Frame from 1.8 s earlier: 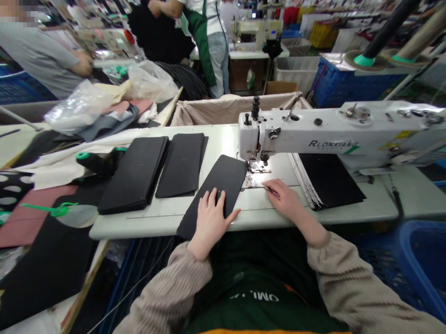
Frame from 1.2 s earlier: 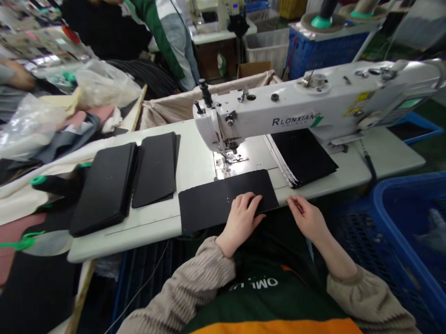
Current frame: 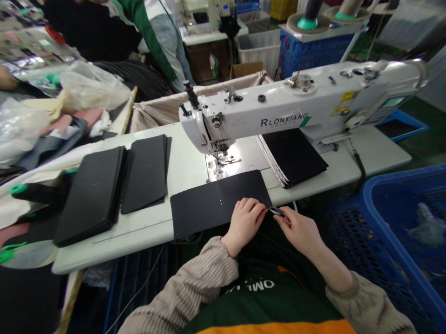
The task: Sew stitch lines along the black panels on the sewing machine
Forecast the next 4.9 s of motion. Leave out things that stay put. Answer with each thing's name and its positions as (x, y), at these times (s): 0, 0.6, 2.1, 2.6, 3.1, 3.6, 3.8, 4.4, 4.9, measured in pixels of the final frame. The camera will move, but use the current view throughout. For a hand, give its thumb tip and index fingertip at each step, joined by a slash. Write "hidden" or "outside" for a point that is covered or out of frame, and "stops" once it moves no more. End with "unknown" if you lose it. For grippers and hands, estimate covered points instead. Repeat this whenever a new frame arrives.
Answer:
thread snips: (277, 212) (283, 205) (297, 187) (217, 249) (227, 179) (224, 181) stops
black panel with beige backing: (220, 202) (220, 201) (87, 192) stops
black panel with beige backing: (293, 155) (293, 155) (293, 155) (235, 218) (211, 228) (218, 213) (219, 213) (217, 212) (216, 208)
left hand: (265, 211)/(264, 211) (234, 233)/(236, 214) (101, 213)/(101, 201) (235, 218)/(244, 201) (207, 200)/(204, 181) (217, 193)/(215, 171) (218, 193)/(216, 171) (216, 190)/(216, 172) (213, 188)/(216, 174)
right hand: (277, 217)/(278, 215) (273, 210)/(277, 204) (298, 191)/(292, 177) (210, 257)/(206, 255) (228, 182)/(220, 171) stops

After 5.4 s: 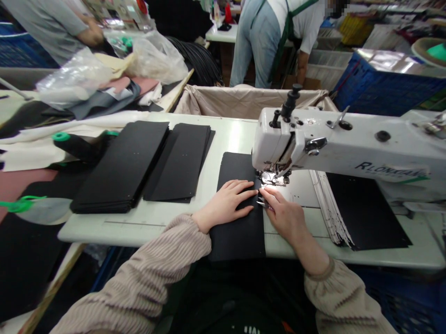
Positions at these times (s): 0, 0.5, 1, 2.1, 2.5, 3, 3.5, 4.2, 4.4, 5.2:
thread snips: (263, 203) (263, 204) (264, 204) (265, 202) (266, 202) (268, 201) (294, 225) (333, 274) (322, 268) (313, 266)
black panel with beige backing: (237, 203) (238, 183) (238, 168) (239, 146) (239, 146) (239, 147) (215, 199) (244, 227) (244, 226) (247, 227)
left hand: (252, 207)/(259, 193) (251, 205)/(258, 192) (249, 202)/(257, 191) (252, 192)/(256, 177) (252, 192)/(256, 176) (251, 189)/(254, 175) (240, 218)/(231, 196) (296, 264)/(296, 255) (300, 255)/(296, 254) (303, 258)/(300, 259)
right hand: (268, 205)/(261, 189) (268, 203)/(261, 190) (269, 205)/(262, 190) (270, 205)/(263, 190) (270, 205)/(262, 190) (270, 204)/(263, 191) (290, 223)/(280, 215) (327, 274)/(322, 270) (320, 276)/(319, 276) (314, 273)/(315, 275)

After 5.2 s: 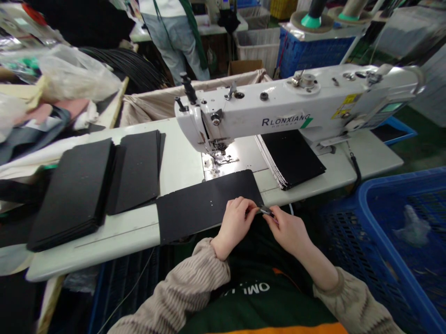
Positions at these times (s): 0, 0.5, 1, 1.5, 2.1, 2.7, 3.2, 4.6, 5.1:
thread snips: (267, 212) (275, 207) (255, 205) (233, 229) (205, 260) (223, 177) stops
black panel with beige backing: (210, 204) (210, 204) (120, 223) (71, 189) stops
black panel with beige backing: (291, 157) (291, 157) (291, 157) (291, 157) (227, 220) (208, 209) (213, 213) (212, 207) (208, 192)
left hand: (257, 209)/(255, 211) (230, 240)/(232, 221) outside (76, 214)/(84, 202) (228, 219)/(237, 201) (206, 189)/(208, 174) (211, 187)/(212, 171) (209, 184)/(213, 173) unknown
right hand: (267, 216)/(271, 219) (265, 212)/(267, 205) (246, 207)/(242, 200) unknown

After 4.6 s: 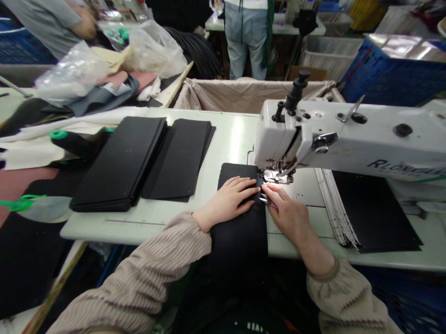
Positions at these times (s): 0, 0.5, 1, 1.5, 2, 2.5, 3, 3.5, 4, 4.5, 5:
thread snips: (266, 200) (266, 200) (266, 199) (267, 200) (267, 200) (269, 202) (269, 200) (269, 201) (269, 201) (271, 201) (304, 237)
black panel with beige backing: (239, 221) (240, 202) (241, 184) (241, 169) (241, 156) (241, 144) (241, 143) (241, 143) (242, 144) (238, 149) (212, 245)
right hand: (271, 202)/(264, 186) (272, 202)/(264, 186) (272, 202)/(264, 186) (272, 202)/(264, 187) (273, 203)/(265, 187) (272, 202)/(266, 186) (273, 202)/(266, 187) (272, 202)/(266, 187) (272, 203)/(266, 188) (273, 203)/(267, 189) (298, 234)/(288, 223)

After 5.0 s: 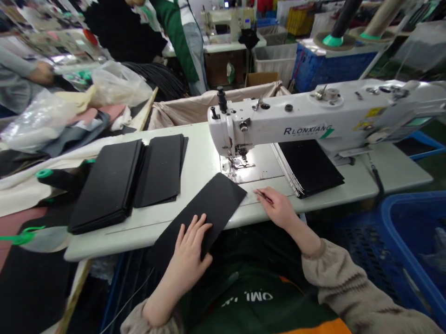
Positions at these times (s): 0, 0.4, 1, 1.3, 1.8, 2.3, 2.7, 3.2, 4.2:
thread snips: (266, 198) (304, 216) (291, 215) (290, 214) (286, 216) (297, 211) (283, 216) (270, 184) hidden
black panel with beige backing: (199, 223) (231, 207) (234, 205) (235, 204) (236, 203) (237, 203) (231, 204) (203, 227) (90, 185)
left hand: (207, 247)/(214, 225) (252, 225)/(255, 210) (279, 214)/(277, 212) (280, 212)/(279, 215) (279, 214)/(278, 215) (280, 229)/(272, 230) (201, 232)/(209, 218) (138, 220)/(146, 215) (126, 207)/(122, 191)
right hand: (260, 196)/(255, 192) (297, 211)/(291, 214) (292, 220)/(293, 221) (291, 219)/(292, 220) (288, 219)/(290, 222) (292, 215)/(294, 216) (280, 214)/(273, 206) (259, 188)/(260, 190) unknown

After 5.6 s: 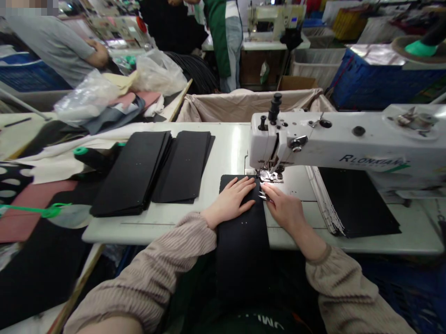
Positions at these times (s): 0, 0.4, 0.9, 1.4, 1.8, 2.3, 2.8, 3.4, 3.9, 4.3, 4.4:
black panel with beige backing: (242, 229) (242, 227) (243, 226) (243, 221) (239, 210) (240, 191) (239, 175) (239, 161) (239, 150) stops
left hand: (254, 202)/(258, 185) (253, 202)/(258, 185) (253, 202)/(258, 186) (251, 200)/(258, 189) (251, 199)/(257, 189) (250, 198)/(257, 190) (248, 196)/(256, 189) (247, 194)/(256, 187) (249, 190)/(254, 179) stops

